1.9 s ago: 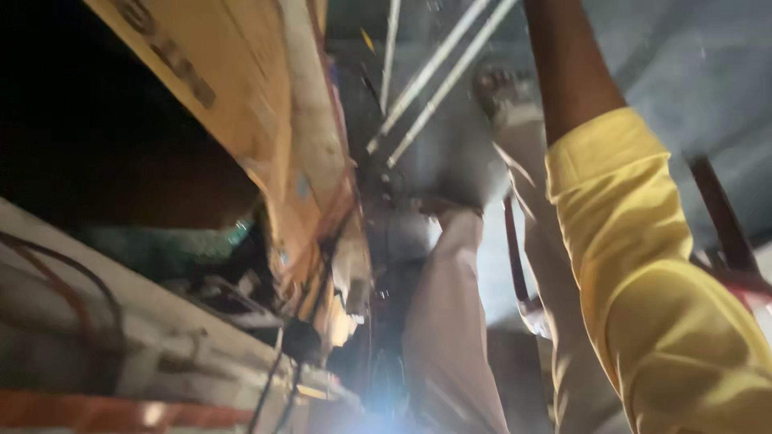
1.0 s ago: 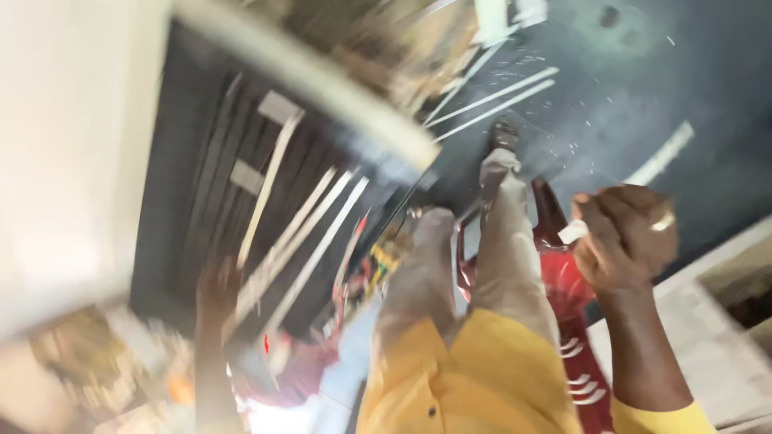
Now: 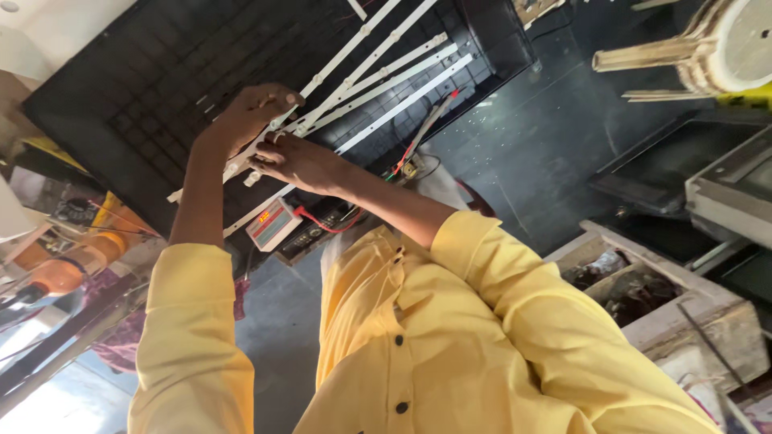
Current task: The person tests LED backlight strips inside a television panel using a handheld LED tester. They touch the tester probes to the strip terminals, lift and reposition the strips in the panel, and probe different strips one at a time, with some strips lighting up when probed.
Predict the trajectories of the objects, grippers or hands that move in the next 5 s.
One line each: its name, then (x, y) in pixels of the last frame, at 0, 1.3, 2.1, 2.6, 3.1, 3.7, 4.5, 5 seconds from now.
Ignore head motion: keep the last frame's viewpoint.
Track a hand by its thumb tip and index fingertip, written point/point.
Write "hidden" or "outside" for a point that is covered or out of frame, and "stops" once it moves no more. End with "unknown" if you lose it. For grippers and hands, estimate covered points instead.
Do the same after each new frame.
white LED backlight strip: (302, 94) (290, 76) (306, 17) outside outside outside outside outside
white LED backlight strip: (356, 75) hidden (326, 23) outside outside outside outside outside
left hand: (289, 106)/(296, 106) (288, 73)/(284, 86) (304, 23)/(316, 34) (311, 66)/(316, 27) outside (302, 69)/(285, 30) (296, 105)/(288, 72) (318, 120)/(316, 102)
right hand: (279, 171)/(249, 160) outside (297, 119)/(278, 112) (372, 11)/outside outside outside unknown

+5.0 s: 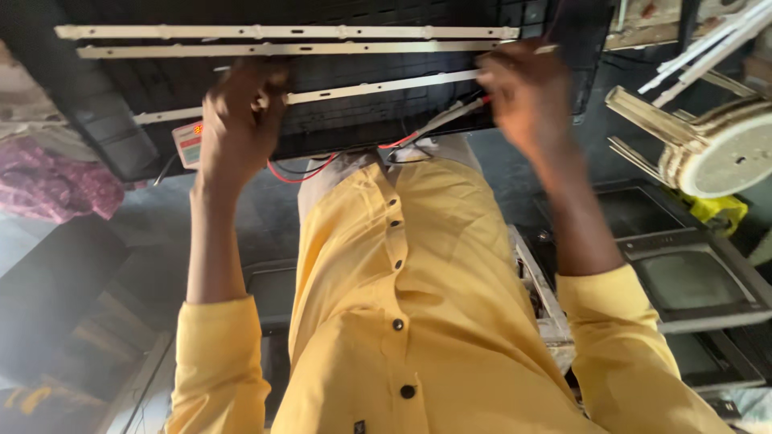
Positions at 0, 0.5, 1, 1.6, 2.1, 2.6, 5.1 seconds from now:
white LED backlight strip: (302, 49) (302, 49) (302, 49) (302, 49) (297, 52) (312, 46) (276, 28)
white LED backlight strip: (326, 94) (334, 85) (300, 63) (303, 61) (298, 64) (309, 57) (274, 42)
left hand: (277, 92)/(281, 74) (295, 107)/(301, 77) (260, 73)/(268, 50) (264, 66)/(273, 53) (257, 71)/(252, 41) (218, 85)/(186, 48) unknown
right hand: (492, 76)/(486, 61) (431, 80)/(412, 64) (423, 82)/(400, 62) (420, 65)/(400, 46) (419, 71)/(407, 50) (417, 64)/(418, 35) unknown

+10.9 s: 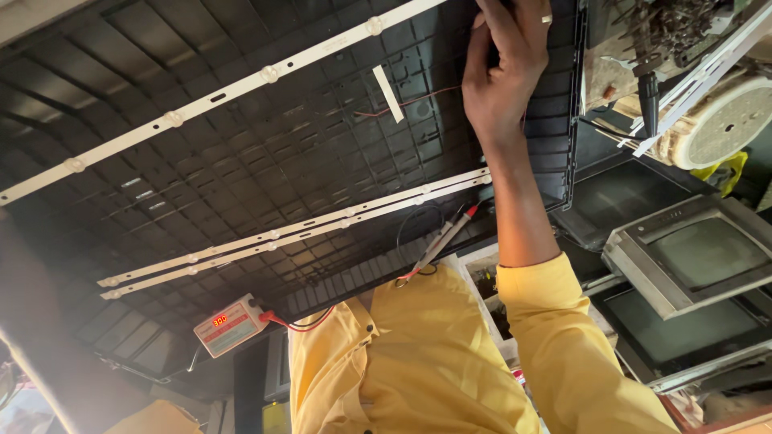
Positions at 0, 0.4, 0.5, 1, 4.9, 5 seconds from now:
white LED backlight strip: (223, 95) (208, 105) (122, 134) outside hidden (231, 377)
right hand: (488, 15)/outside (491, 20)/outside (492, 12)/outside outside (535, 106)/(567, 86) (528, 115)/(556, 99)

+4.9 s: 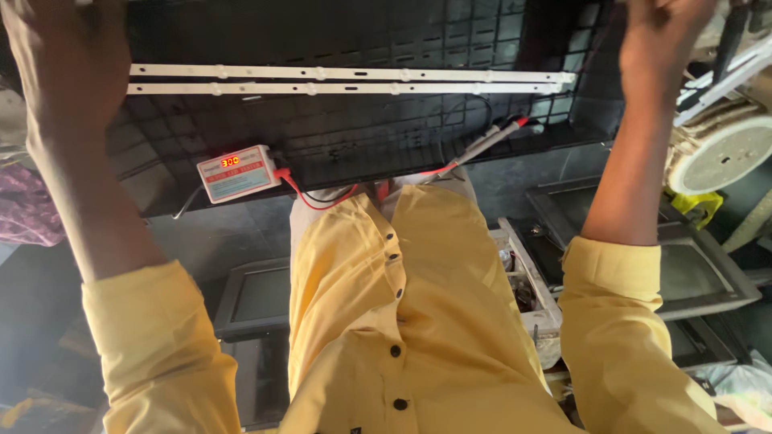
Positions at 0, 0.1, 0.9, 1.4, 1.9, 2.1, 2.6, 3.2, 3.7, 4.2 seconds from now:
white LED backlight strip: hidden (325, 13) hidden hidden hidden (400, 183) stops
white LED backlight strip: (359, 74) (359, 74) (361, 69) (359, 74) (365, 67) (380, 59) (354, 71) stops
white LED backlight strip: (352, 88) (352, 88) (356, 81) (358, 84) (365, 78) (373, 73) (351, 84) stops
LED tester box with red display: (238, 174) (238, 174) (238, 174) (238, 174) (238, 174) (253, 169) (247, 172) (228, 177) stops
red-tipped test probe: (492, 140) (492, 140) (492, 140) (492, 140) (492, 140) (492, 140) (482, 132) (529, 176) (555, 151) (576, 136)
black-tipped test probe: (481, 139) (481, 139) (481, 139) (481, 139) (481, 139) (481, 139) (461, 147) (537, 170) (512, 156) (522, 144)
left hand: (100, 27)/(87, 17) (116, 42)/(103, 28) unknown
right hand: outside (616, 5)/outside (494, 100)/(494, 84) (496, 91)/(498, 81) (492, 99)/(492, 76) (495, 105)/(483, 86) (482, 157)/(454, 143) (535, 203)/(544, 202) (580, 164)/(598, 160) (615, 132)/(622, 120)

